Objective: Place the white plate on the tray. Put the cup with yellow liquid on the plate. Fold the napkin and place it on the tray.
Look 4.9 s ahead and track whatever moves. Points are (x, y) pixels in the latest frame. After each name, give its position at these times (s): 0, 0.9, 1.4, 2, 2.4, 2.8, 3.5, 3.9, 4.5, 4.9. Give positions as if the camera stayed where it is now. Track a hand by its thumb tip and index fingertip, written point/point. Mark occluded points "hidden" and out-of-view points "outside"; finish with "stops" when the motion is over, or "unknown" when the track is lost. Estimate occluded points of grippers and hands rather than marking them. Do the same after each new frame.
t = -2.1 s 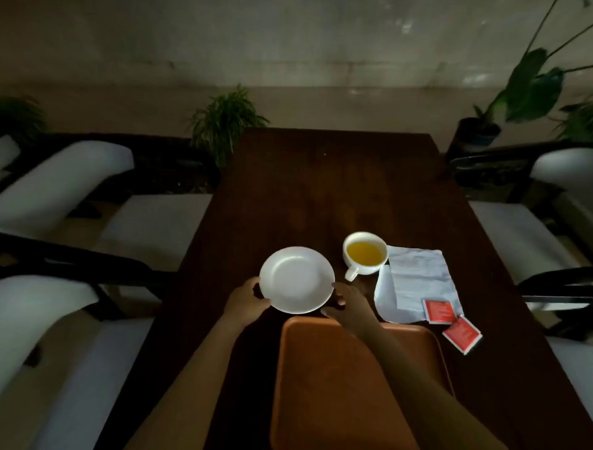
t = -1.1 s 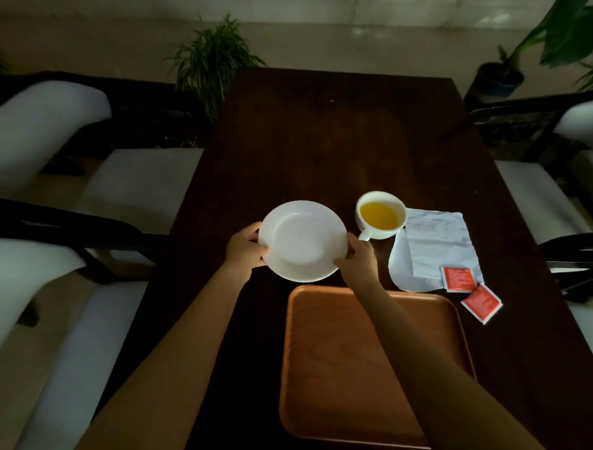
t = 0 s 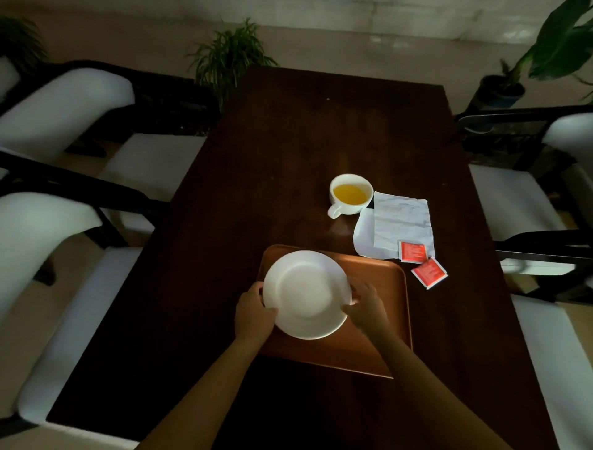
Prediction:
white plate: (307, 294) (307, 312) stops
white cup of yellow liquid: (350, 194) (350, 194) (350, 194) (350, 193) (347, 192) (331, 214) (306, 291) (306, 292) (312, 292) (312, 292)
left hand: (278, 306)/(268, 286) (265, 292)/(256, 281) (320, 191)/(311, 185) (333, 183)/(335, 186) (327, 184)/(333, 185) (306, 209)/(309, 205) (280, 288)/(283, 282) (279, 278)/(282, 280) (364, 222)/(362, 214) (378, 217)/(371, 209)
right hand: (338, 306)/(344, 278) (340, 305)/(348, 282) (365, 222)/(386, 197) (347, 210)/(360, 190) (347, 213)/(355, 186) (335, 243)/(340, 204) (312, 320)/(316, 273) (317, 320)/(321, 269) (425, 244)/(423, 235) (429, 225)/(436, 220)

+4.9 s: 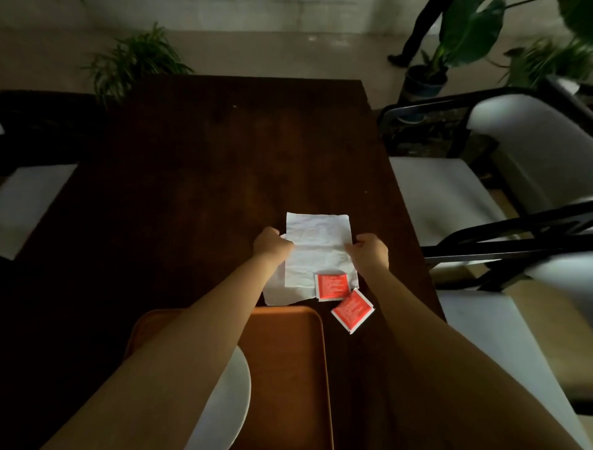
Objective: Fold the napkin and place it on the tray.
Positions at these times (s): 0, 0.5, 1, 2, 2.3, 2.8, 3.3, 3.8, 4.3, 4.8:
white paper napkin: (319, 250) (320, 245) (321, 214) (305, 184) (304, 240) (302, 359) (299, 375) (294, 387) stops
white paper napkin: (281, 289) (281, 289) (281, 289) (281, 289) (281, 289) (281, 289) (281, 289) (281, 289) (297, 259) (308, 252)
small red packet: (333, 287) (333, 287) (333, 287) (333, 287) (333, 287) (333, 287) (333, 287) (333, 287) (330, 276) (340, 300)
left hand: (288, 247)/(282, 236) (298, 243)/(299, 239) (297, 227)/(292, 216) (232, 143)/(271, 137) (236, 234)/(250, 222) (273, 397)/(270, 385) (275, 413)/(266, 395) (281, 311)/(278, 294) (273, 268)/(257, 253) (278, 254)/(279, 243)
right hand: (349, 246)/(359, 237) (352, 248)/(349, 241) (360, 214)/(358, 213) (363, 161)/(344, 168) (340, 196)/(334, 195) (290, 315)/(287, 311) (280, 329)/(280, 326) (331, 280)/(330, 258) (327, 279)/(323, 260) (338, 297)/(340, 293)

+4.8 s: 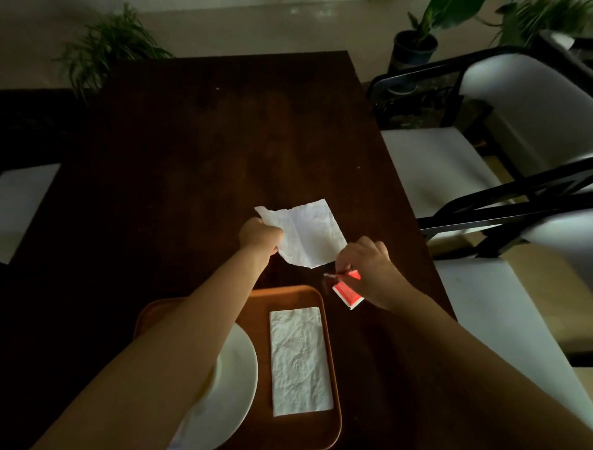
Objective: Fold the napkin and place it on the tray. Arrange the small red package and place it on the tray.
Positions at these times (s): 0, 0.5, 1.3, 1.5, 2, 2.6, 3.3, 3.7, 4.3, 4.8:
white paper napkin: (304, 233) (328, 236) (324, 227) (329, 225) (303, 359) (300, 381) stops
small red packet: (339, 276) (342, 292) (346, 291) (346, 291) (346, 291) (346, 291) (346, 291) (346, 291) (352, 299) (328, 312)
small red packet: (349, 292) (349, 292) (349, 292) (349, 292) (349, 292) (349, 292) (349, 292) (349, 292) (370, 296) (389, 284)
left hand: (275, 237)/(275, 226) (325, 207)/(326, 214) (313, 226)/(317, 220) (322, 223)/(326, 213) (274, 348)/(270, 323) (274, 358)/(271, 329) (269, 340)/(270, 309) (346, 285)/(348, 259) (353, 290)/(347, 274) (330, 300)/(329, 296)
right hand: (337, 274)/(338, 270) (347, 283)/(343, 270) (335, 230)/(343, 219) (341, 215)/(336, 225) (329, 323)/(327, 330) (327, 342)/(324, 337) (343, 323)/(346, 319) (367, 288)/(381, 266) (373, 286)/(378, 279) (407, 283)/(406, 269)

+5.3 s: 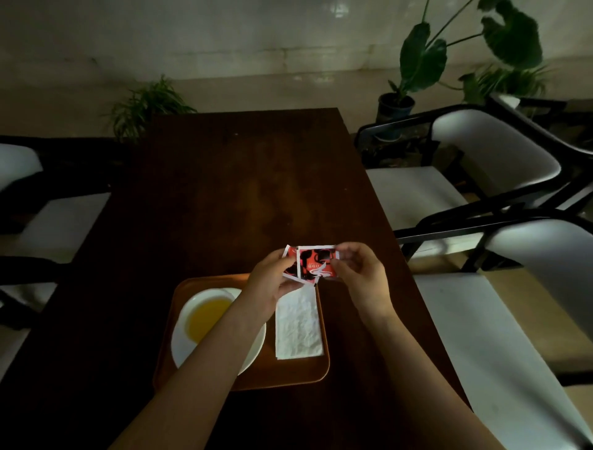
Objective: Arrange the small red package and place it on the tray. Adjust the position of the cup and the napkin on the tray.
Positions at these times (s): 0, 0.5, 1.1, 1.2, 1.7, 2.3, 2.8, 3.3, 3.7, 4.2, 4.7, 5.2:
white cup of yellow liquid: (208, 317) (208, 317) (208, 317) (208, 317) (208, 317) (208, 317) (208, 317) (208, 317) (211, 318) (213, 318) (219, 324) (217, 322)
small red packet: (293, 264) (272, 320) hidden hidden hidden hidden hidden hidden hidden hidden hidden hidden
small red packet: (317, 263) (291, 320) (282, 346) (290, 353) (296, 362) stops
left hand: (295, 256)/(302, 252) (278, 287)/(293, 300) (279, 344)/(288, 336) (286, 350)/(291, 337) (284, 353)/(284, 343) (282, 363)/(281, 344) (286, 348)/(286, 323) (245, 351)/(235, 316) (189, 329)/(171, 313) (224, 352)/(186, 309) (216, 360)/(193, 310) (206, 355)/(203, 302)
right hand: (333, 260)/(335, 249) (290, 297)/(279, 285) (302, 340)/(306, 332) (307, 351)/(308, 337) (317, 350)/(312, 341) (321, 348)/(315, 337) (315, 327)/(303, 316) (267, 323)/(271, 290) (225, 345)/(232, 296) (226, 343)/(227, 294) (233, 349)/(239, 306) (226, 348)/(230, 300)

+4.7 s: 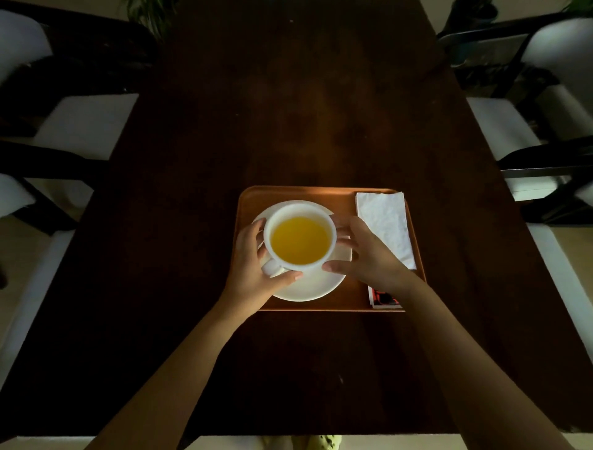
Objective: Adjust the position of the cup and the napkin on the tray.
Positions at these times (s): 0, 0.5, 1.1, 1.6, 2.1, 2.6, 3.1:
left hand: (299, 276)/(273, 218) (291, 269)/(286, 210) (262, 202)/(251, 167) (265, 229)/(263, 189) (262, 224)/(266, 199) (259, 222)/(265, 202) (252, 221)/(257, 201)
right hand: (321, 266)/(326, 219) (315, 264)/(319, 210) (332, 265)/(341, 217) (336, 250)/(341, 222) (336, 244)/(342, 217) (336, 238)/(338, 211) (368, 240)/(371, 218)

